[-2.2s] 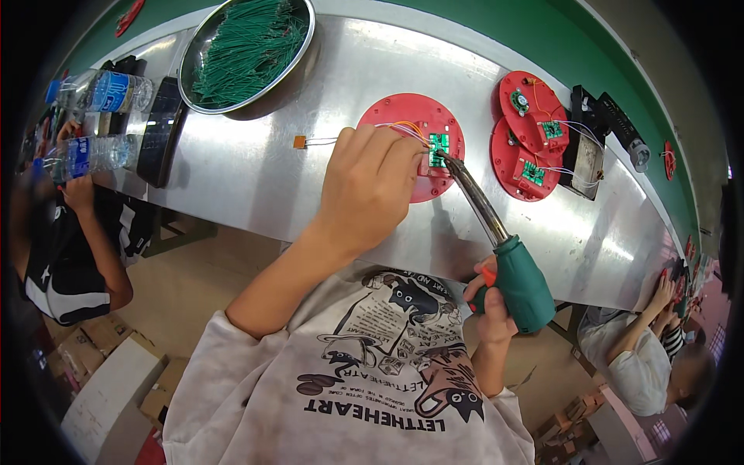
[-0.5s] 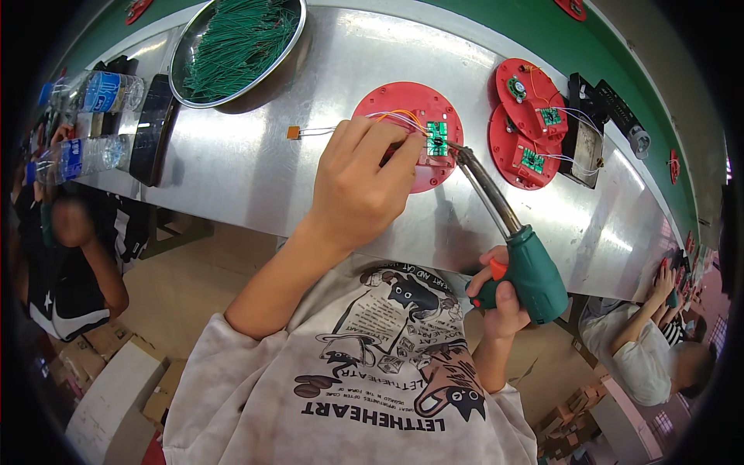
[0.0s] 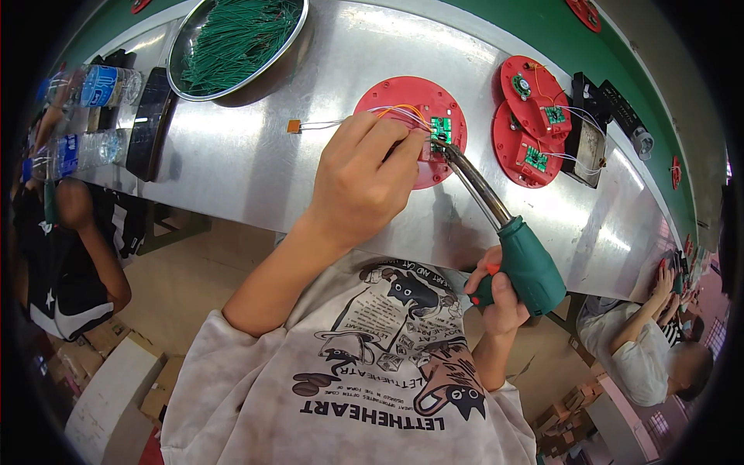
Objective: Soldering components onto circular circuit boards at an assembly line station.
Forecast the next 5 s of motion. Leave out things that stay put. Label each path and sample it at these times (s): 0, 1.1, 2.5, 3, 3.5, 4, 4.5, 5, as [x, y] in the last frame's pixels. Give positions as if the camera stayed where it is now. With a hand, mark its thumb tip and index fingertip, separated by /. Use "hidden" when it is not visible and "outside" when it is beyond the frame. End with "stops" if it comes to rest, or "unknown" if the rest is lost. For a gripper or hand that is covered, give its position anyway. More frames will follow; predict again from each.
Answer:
green soldering gun: [525, 263] [577, 278] [591, 286] [596, 277] [596, 276] [597, 277] [578, 285] [514, 252]
red disc with circuit board and orange connector: [412, 131] [483, 126] [608, 50] stops
red disc with circuit board and dark connector: [142, 5] [142, 5] [432, 18] [390, 124] stops
left hand: [407, 156]/[419, 135] [403, 158]/[420, 117] outside/[408, 6] [387, 91]/[378, 81] [238, 22]/[243, 19] [238, 11]/[236, 5] [346, 90]/[349, 78] [393, 131]/[395, 123]
right hand: [499, 278]/[494, 243] [563, 286]/[551, 256] [586, 287]/[577, 262] [595, 279]/[582, 255] [594, 278]/[579, 254] [592, 277]/[579, 254] [562, 293]/[552, 255] [478, 267]/[480, 229]

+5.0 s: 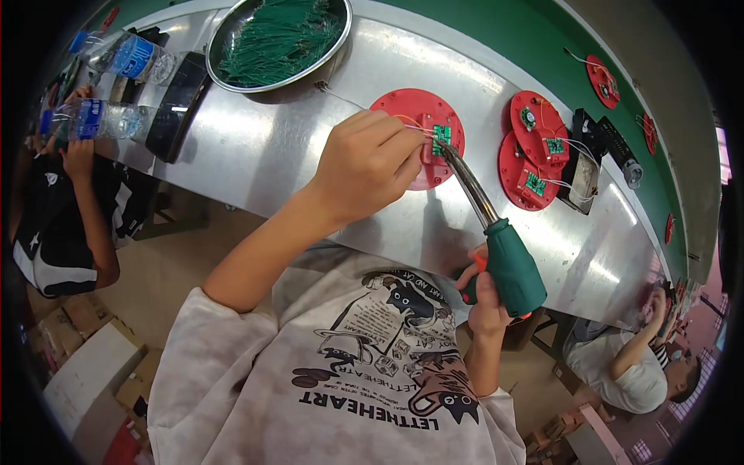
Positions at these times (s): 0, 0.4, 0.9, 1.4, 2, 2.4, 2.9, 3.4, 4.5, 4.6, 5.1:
green soldering gun: [511, 265] [516, 261] [535, 267] [533, 264] [521, 266] [521, 263] [527, 258] [569, 279] [584, 290] stops
red disc with circuit board and dark connector: [416, 138] [416, 138] [416, 138] [416, 138] [416, 138] [416, 138] [416, 138] [419, 139] outside stops
left hand: [414, 147]/[417, 140] [415, 148]/[419, 140] [417, 148]/[419, 141] [414, 152]/[419, 143] [412, 151]/[425, 137] [414, 155]/[424, 143] [413, 160]/[424, 145] [413, 161]/[426, 147] outside outside outside
right hand: [478, 276]/[481, 243] [484, 273]/[487, 242] [511, 279]/[506, 249] [512, 276]/[508, 244] [494, 278]/[496, 237] [495, 276]/[498, 237] [498, 272]/[495, 243] [555, 288]/[542, 260] [577, 293]/[568, 271] stops

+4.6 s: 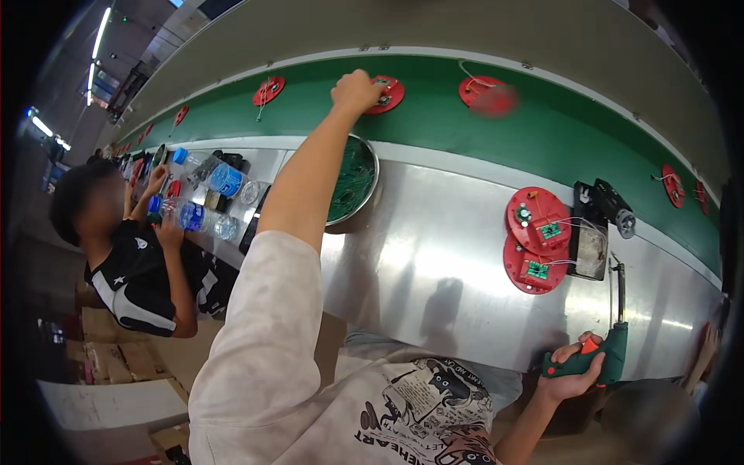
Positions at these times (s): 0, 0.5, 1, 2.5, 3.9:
red disc with circuit board and orange connector: [382, 94] [399, 95] [431, 100] [444, 243] [444, 243]
left hand: [383, 84]/[365, 83] [390, 86]/[383, 86] [422, 89]/[419, 91] [337, 166]/[339, 160] [340, 152]/[343, 149]

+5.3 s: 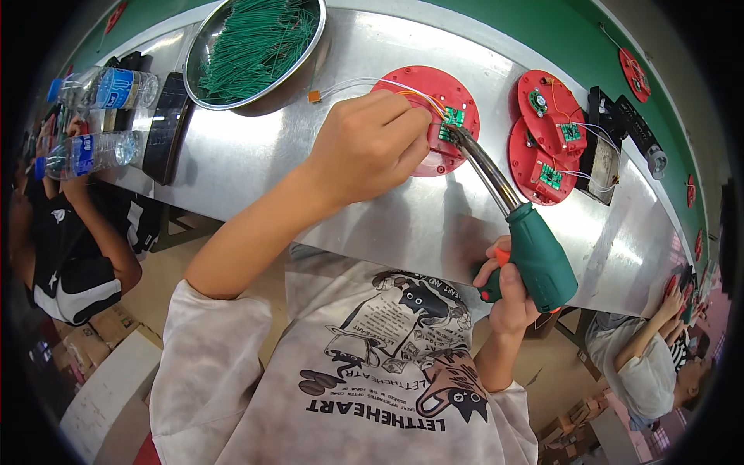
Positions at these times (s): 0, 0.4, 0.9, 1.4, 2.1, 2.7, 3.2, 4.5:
green soldering gun: [538, 253] [547, 245] [560, 261] [560, 260] [543, 260] [546, 247] [580, 273] [593, 311]
red disc with circuit board and orange connector: [425, 121] [425, 121] [425, 121] [425, 121] [425, 121] [425, 121] [427, 122] [695, 174]
left hand: [423, 130]/[421, 126] [419, 131]/[417, 126] [421, 133]/[423, 125] [411, 115]/[417, 99] [416, 131]/[426, 121] [416, 128]/[425, 122] [413, 129]/[427, 119] outside
right hand: [506, 267]/[507, 232] [518, 261]/[509, 242] [532, 274]/[528, 239] [533, 272]/[528, 238] [511, 274]/[516, 227] [516, 261]/[514, 227] [557, 287]/[549, 246] [583, 310]/[582, 279]

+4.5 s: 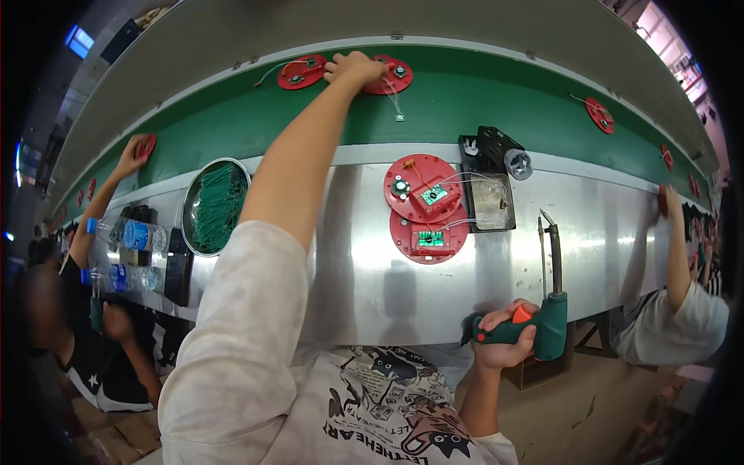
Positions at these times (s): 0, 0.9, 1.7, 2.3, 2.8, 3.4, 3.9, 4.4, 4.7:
green soldering gun: [549, 324] [555, 304] [555, 302] [435, 309] [431, 303] [429, 296] [436, 292] [449, 293] [457, 287]
red disc with circuit board and dark connector: [385, 76] [316, 243] stops
left hand: [387, 72]/[363, 66] [302, 237]/[324, 194] [216, 194]/[213, 190] [299, 241]/[306, 235] [317, 245]/[317, 240] stops
right hand: [535, 329]/[525, 302] [547, 311]/[530, 290] [546, 305]/[528, 288] [411, 327]/[416, 291] [408, 322]/[405, 295] [408, 318]/[406, 291] [417, 313]/[412, 296] [428, 308]/[429, 283] [439, 303]/[430, 292]

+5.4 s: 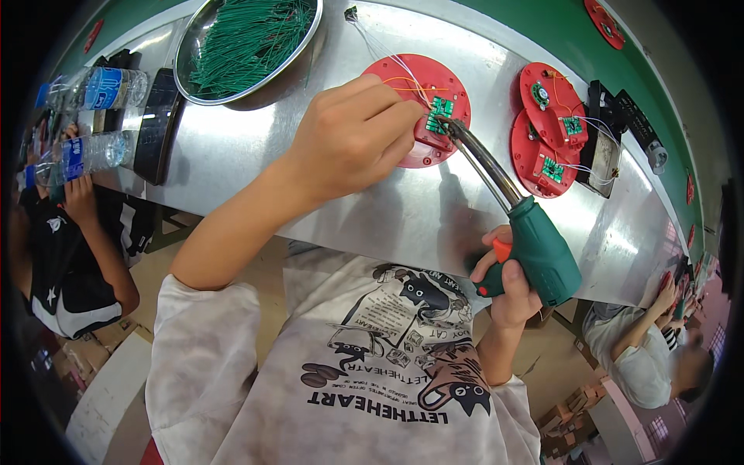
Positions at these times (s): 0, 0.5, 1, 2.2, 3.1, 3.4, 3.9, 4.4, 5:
green soldering gun: [541, 248] [540, 248] [544, 242] [610, 282] [606, 291] [605, 289] [607, 285] [609, 280] [612, 276]
red disc with circuit board and dark connector: [415, 110] [415, 110] [415, 110] [459, 121] [685, 130] stops
red disc with circuit board and white wires: [553, 106] [553, 106] [553, 106] [553, 106] [552, 108] [542, 106] [495, 99] [444, 109] [444, 109]
left hand: [406, 123]/[415, 113] [408, 122]/[416, 113] [410, 124]/[414, 116] [428, 152]/[472, 95] [543, 84]/[553, 85] [528, 75]/[530, 77] [453, 58]/[459, 61] [416, 65]/[429, 44] [262, 17]/[262, 12]
right hand: [509, 263]/[514, 215] [507, 263]/[513, 215] [513, 260]/[510, 224] [599, 287]/[590, 256] [595, 295]/[586, 264] [595, 294]/[585, 262] [596, 288]/[588, 257] [600, 281]/[590, 252] [603, 278]/[594, 252]

